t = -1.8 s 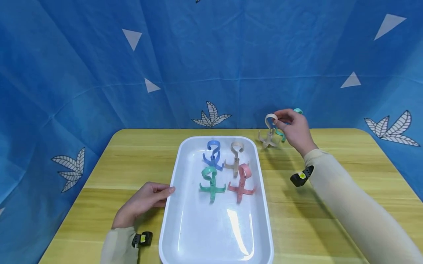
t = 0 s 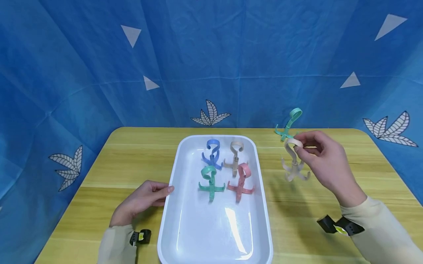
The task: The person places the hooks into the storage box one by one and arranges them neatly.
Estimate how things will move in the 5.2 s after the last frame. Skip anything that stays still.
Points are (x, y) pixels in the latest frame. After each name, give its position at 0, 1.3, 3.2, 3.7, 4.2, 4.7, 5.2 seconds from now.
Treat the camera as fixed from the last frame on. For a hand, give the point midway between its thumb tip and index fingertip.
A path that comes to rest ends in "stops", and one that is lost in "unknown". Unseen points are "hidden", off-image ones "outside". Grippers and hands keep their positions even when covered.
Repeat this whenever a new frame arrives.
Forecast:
beige plastic four-prong hook: (295, 162) (274, 189) (210, 213) stops
right hand: (295, 142) (279, 174) (208, 203) (217, 196) (243, 178) (270, 167) (282, 155)

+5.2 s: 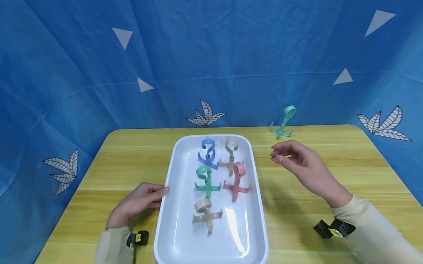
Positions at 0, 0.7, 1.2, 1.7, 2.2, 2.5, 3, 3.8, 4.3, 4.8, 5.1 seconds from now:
green plastic four-prong hook: (284, 125) (284, 125) (284, 125) (284, 125) (284, 125) (284, 125) (284, 124) (288, 126) (292, 127) (289, 134) (287, 137)
right hand: (275, 153) (285, 142) (288, 133) (292, 123) (299, 112) (295, 108) (291, 107) (293, 109) (299, 111) (298, 115) (297, 119)

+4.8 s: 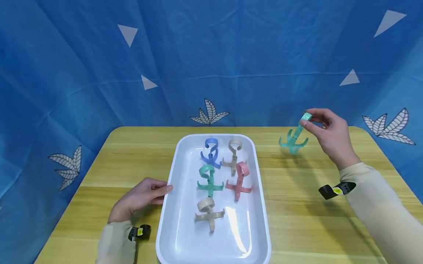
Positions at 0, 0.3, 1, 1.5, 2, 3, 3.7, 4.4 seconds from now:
green plastic four-prong hook: (296, 136) (294, 138) (291, 154) (287, 166) (273, 187) (249, 202) (243, 215) (242, 222)
right hand: (304, 116) (303, 120) (298, 138) (293, 154) (278, 176) (252, 194) (241, 210) (240, 216)

